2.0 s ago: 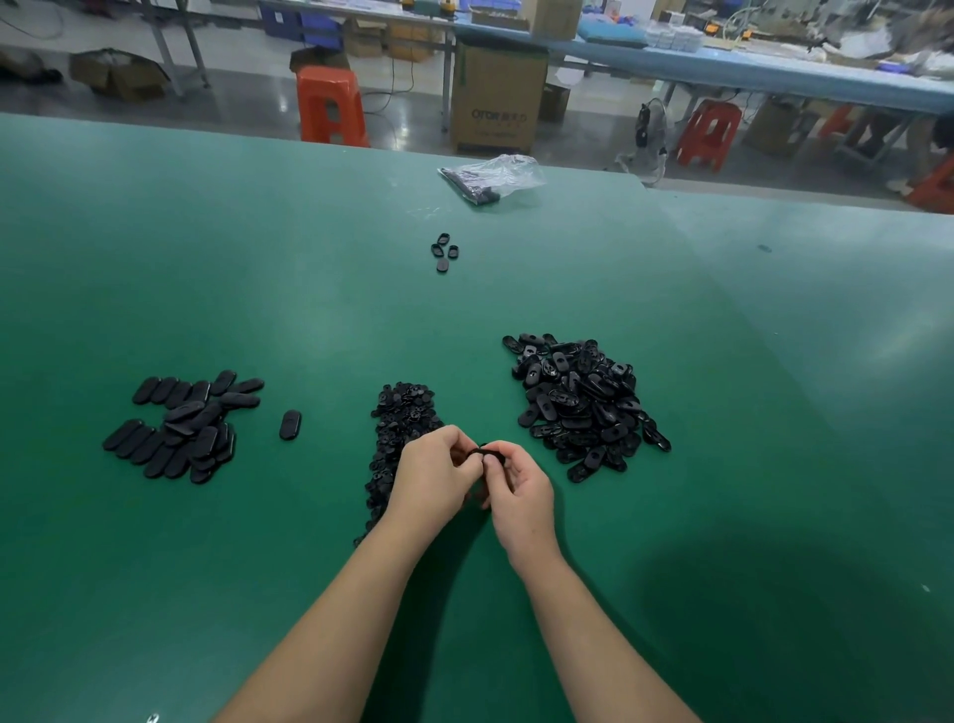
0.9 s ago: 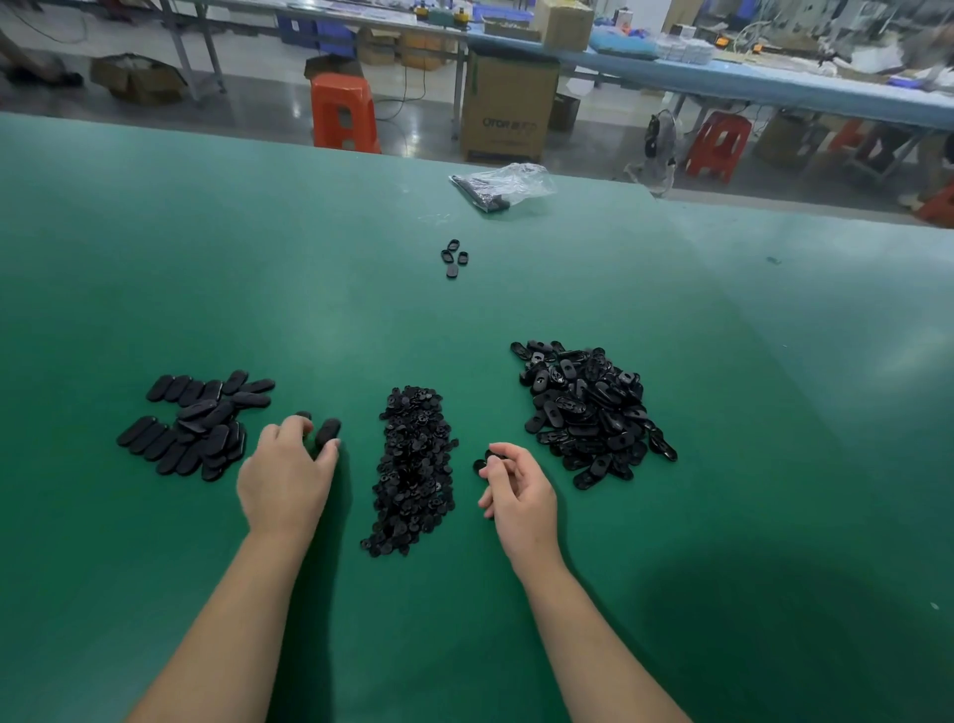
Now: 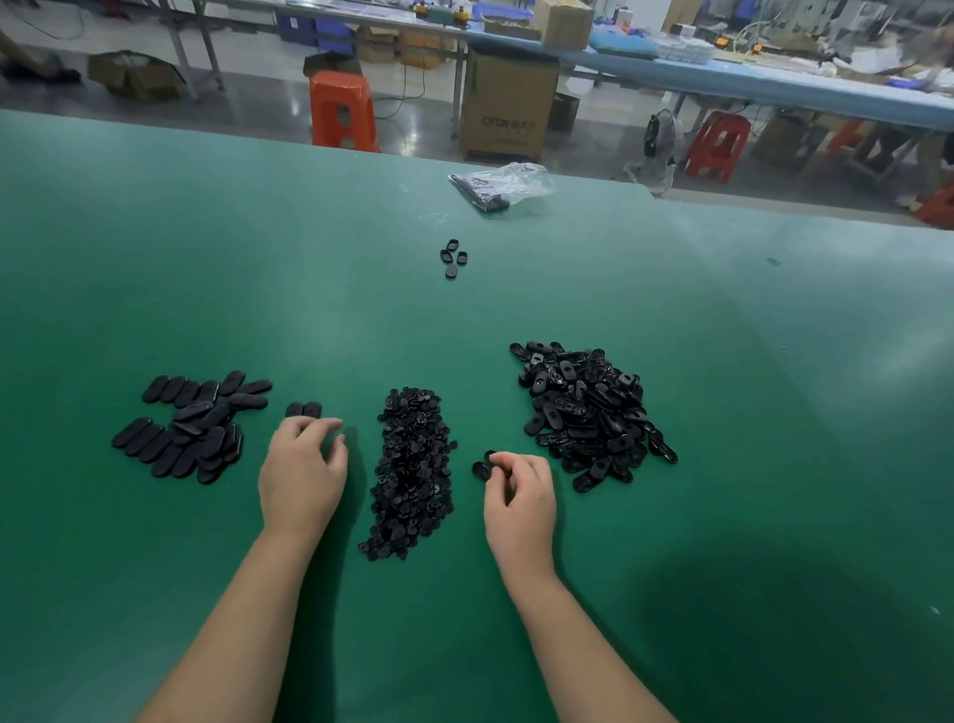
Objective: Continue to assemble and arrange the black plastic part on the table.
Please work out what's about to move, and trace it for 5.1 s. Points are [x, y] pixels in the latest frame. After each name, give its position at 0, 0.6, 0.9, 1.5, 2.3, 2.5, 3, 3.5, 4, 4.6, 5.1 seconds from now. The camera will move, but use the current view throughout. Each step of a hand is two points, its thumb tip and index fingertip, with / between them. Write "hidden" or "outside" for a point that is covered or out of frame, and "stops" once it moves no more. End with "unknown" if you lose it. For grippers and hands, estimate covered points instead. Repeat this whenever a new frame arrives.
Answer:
black oval plastic shell: [480, 470] [478, 476] [476, 477] [497, 459] [499, 464] [496, 462] [492, 465] [491, 457] [498, 460] stops
tiny black plastic insert: hidden hidden hidden hidden [369, 434] [371, 430] [368, 428] [467, 452] hidden hidden hidden
left hand: [332, 440]/[329, 422] [368, 438]/[368, 424] [364, 436]/[359, 442] [364, 438]/[360, 442] [363, 438]/[368, 416] [364, 436]/[373, 427] [362, 432]/[369, 429] [455, 455]/[462, 455] [479, 458]/[487, 459] [490, 465]/[485, 465] [489, 463]/[490, 464]
right hand: [498, 470]/[488, 461] [474, 475]/[481, 466] [472, 484]/[475, 470] [496, 472]/[485, 462] [489, 466]/[490, 473] [489, 466]/[492, 467] [492, 469]/[499, 467] [503, 466]/[494, 461] stops

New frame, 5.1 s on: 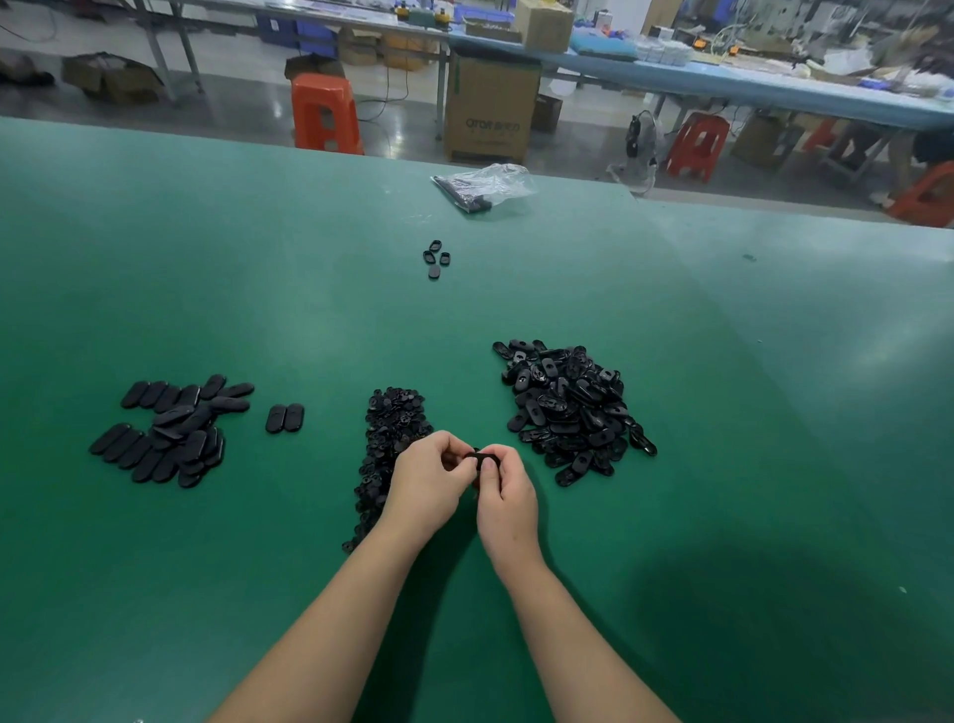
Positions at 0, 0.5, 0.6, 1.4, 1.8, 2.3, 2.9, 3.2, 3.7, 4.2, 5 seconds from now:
black oval plastic shell: [481, 456] [485, 456] [486, 455] [326, 430] [322, 422] [308, 414] stops
left hand: [472, 460]/[473, 461] [474, 458]/[476, 461] [470, 456]/[478, 458] [331, 431]/[315, 433] [318, 441]/[314, 428] [332, 434]/[339, 420] [346, 448]/[358, 441] [348, 444]/[359, 432] [354, 439]/[358, 434] [352, 443]/[361, 439] [340, 446]/[339, 455]
right hand: [486, 462]/[476, 460] [486, 462]/[479, 460] [486, 460]/[480, 459] [484, 455]/[474, 459] [482, 457]/[472, 463] [479, 460]/[468, 465] [482, 469]/[487, 445] [472, 472]/[470, 452] [483, 468]/[479, 447] [483, 470]/[486, 447] [476, 470]/[468, 439]

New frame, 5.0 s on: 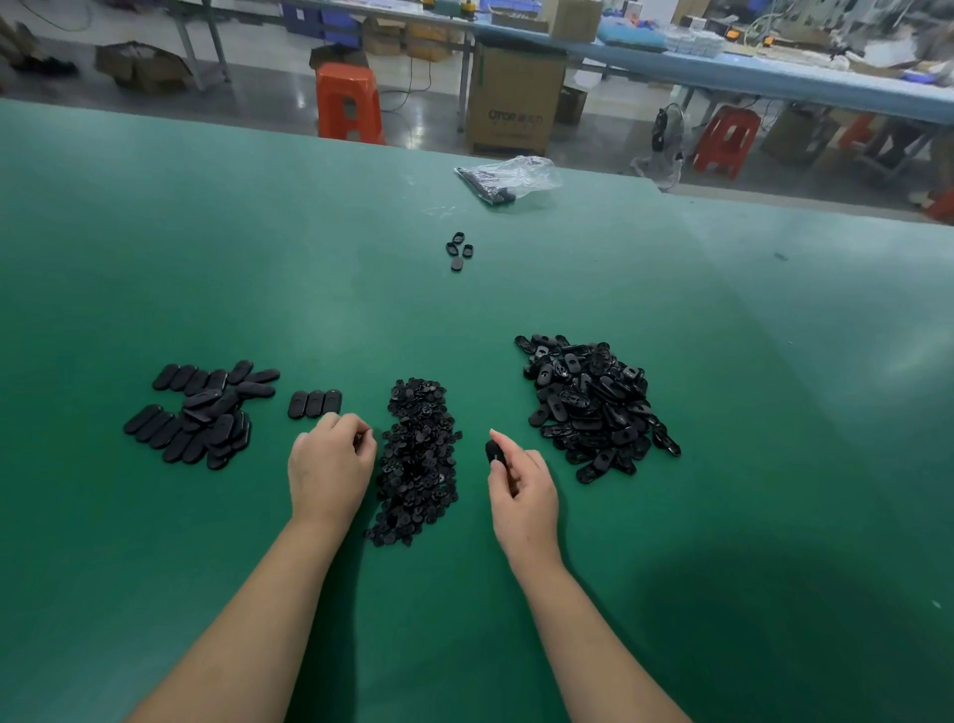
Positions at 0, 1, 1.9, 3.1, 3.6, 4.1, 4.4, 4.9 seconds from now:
tiny black plastic insert: hidden [374, 434] [468, 432] hidden hidden hidden hidden hidden
left hand: [362, 435]/[361, 444] [364, 437]/[368, 432] [459, 431]/[465, 431] [479, 451]/[479, 430] [486, 455]/[486, 454] [486, 455]/[486, 460] [489, 457]/[487, 462] [493, 453]/[494, 459]
right hand: [497, 464]/[490, 432] [508, 461]/[499, 447] [500, 461]/[492, 448] [494, 461]/[485, 450] [501, 456]/[492, 448] stops

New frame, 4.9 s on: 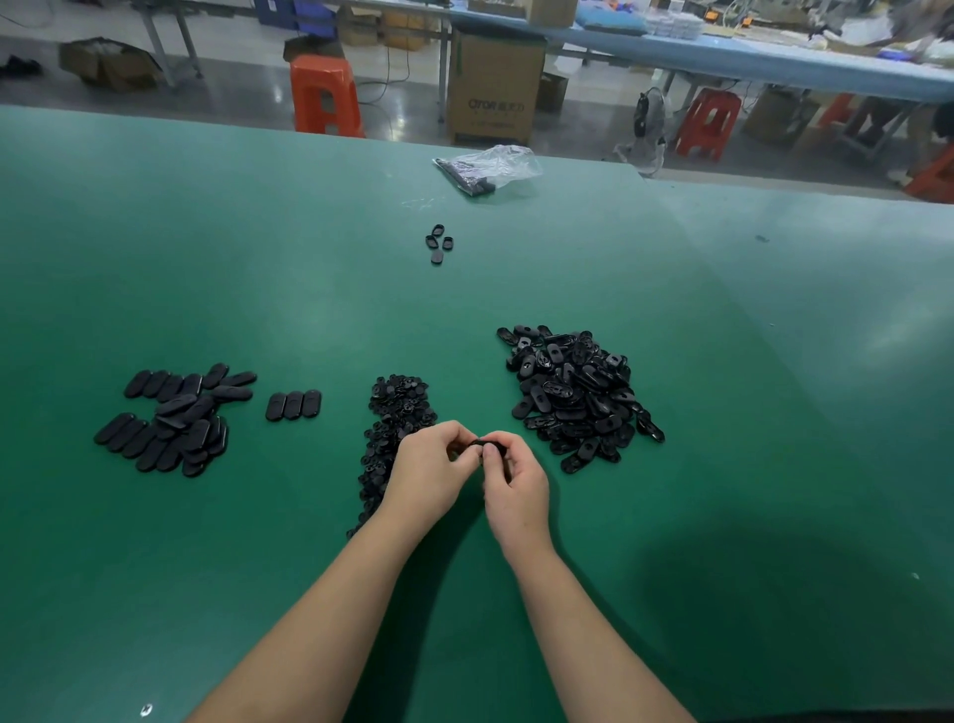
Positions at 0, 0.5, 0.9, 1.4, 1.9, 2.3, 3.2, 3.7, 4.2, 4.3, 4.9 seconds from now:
black oval plastic shell: [276, 407] [276, 407] [276, 407] [276, 407] [276, 407] [276, 407] [257, 392] stops
black oval plastic shell: [294, 405] [294, 405] [294, 405] [294, 405] [294, 405] [294, 405] [275, 389] stops
black oval plastic shell: [312, 404] [312, 404] [312, 404] [312, 404] [312, 404] [312, 404] [293, 390] stops
black oval plastic shell: [487, 444] [486, 445] [488, 444] [485, 445] [419, 409] [327, 427] [311, 388] stops
left hand: [476, 447]/[477, 453] [476, 449]/[475, 453] [479, 449]/[481, 453] [479, 452]/[482, 445] [419, 424]/[421, 409] [326, 431]/[314, 435] [336, 421]/[307, 394] [355, 425]/[363, 414] [367, 416]/[366, 411] [362, 416]/[363, 415] [358, 417]/[361, 418]
right hand: [486, 449]/[479, 443] [488, 450]/[479, 442] [492, 449]/[485, 443] [492, 448]/[482, 441] [497, 449]/[487, 435] [486, 451]/[476, 445] [486, 454]/[474, 449] [484, 456]/[473, 451] [479, 441]/[481, 424] [487, 429]/[497, 407] [482, 441]/[481, 424]

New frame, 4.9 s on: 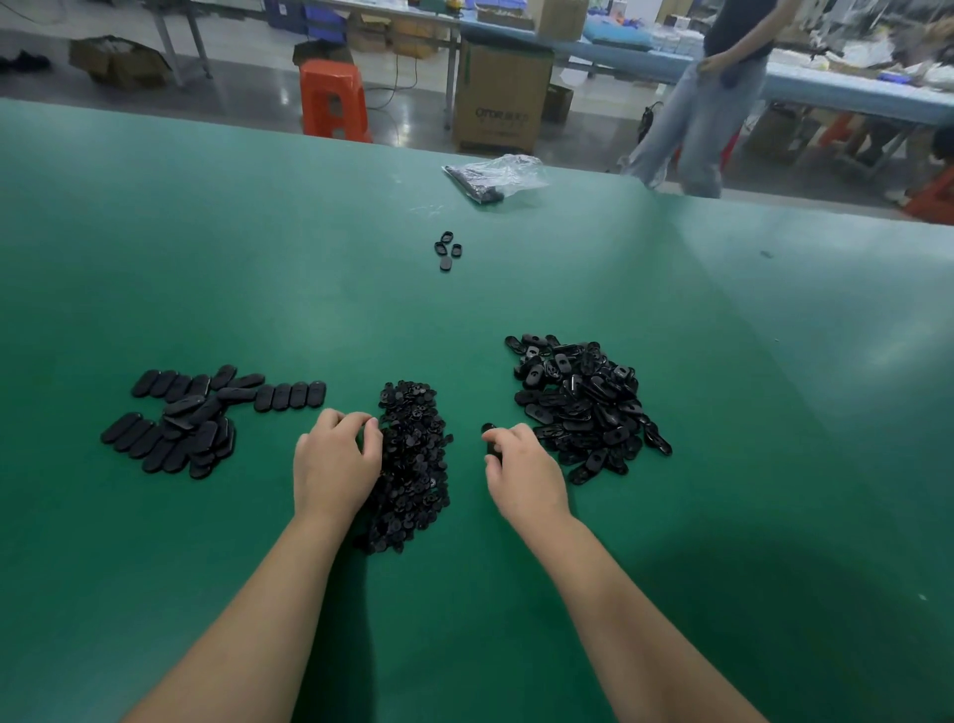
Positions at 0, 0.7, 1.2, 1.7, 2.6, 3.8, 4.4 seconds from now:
black oval plastic shell: [490, 434] [498, 449] [486, 456] [478, 437] [472, 443] [471, 444] [481, 447]
left hand: [366, 423]/[369, 423] [366, 427]/[366, 434] [361, 427]/[364, 423] [355, 423]/[360, 425] [367, 415]/[371, 407] [467, 445]/[462, 422] [468, 447]/[470, 447]
right hand: [490, 449]/[489, 432] [504, 458]/[515, 441] [484, 445]/[482, 444] [476, 451]/[484, 432] [471, 456]/[465, 450] [479, 459]/[462, 450] [481, 455]/[472, 446]

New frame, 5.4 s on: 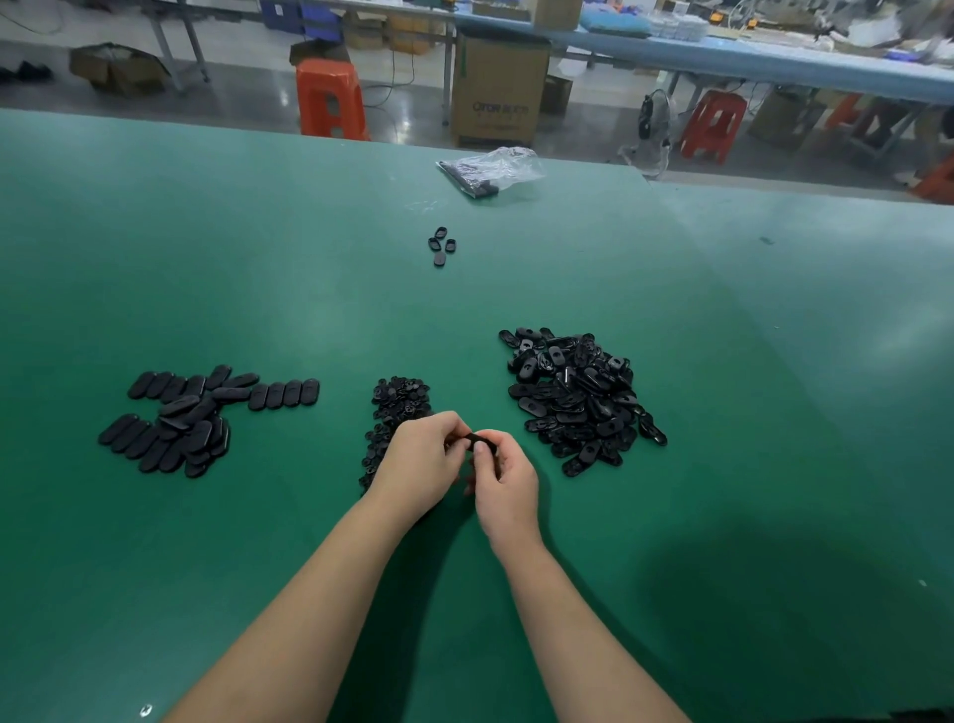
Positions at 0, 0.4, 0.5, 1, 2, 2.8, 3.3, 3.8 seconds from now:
black oval plastic shell: [479, 440] [462, 440] [440, 422] [261, 432] [252, 428] stops
left hand: [460, 439]/[466, 445] [454, 440]/[471, 427] [433, 427]/[439, 412] [265, 435]/[245, 434] [358, 435]/[363, 433] [356, 433]/[360, 432] [359, 438]/[362, 436] [350, 432]/[355, 430]
right hand: [478, 446]/[469, 442] [478, 442]/[467, 437] [478, 441]/[469, 434] [474, 445]/[460, 447] [466, 454]/[451, 455] [483, 447]/[487, 434] [476, 446]/[463, 441] [480, 456]/[471, 446]

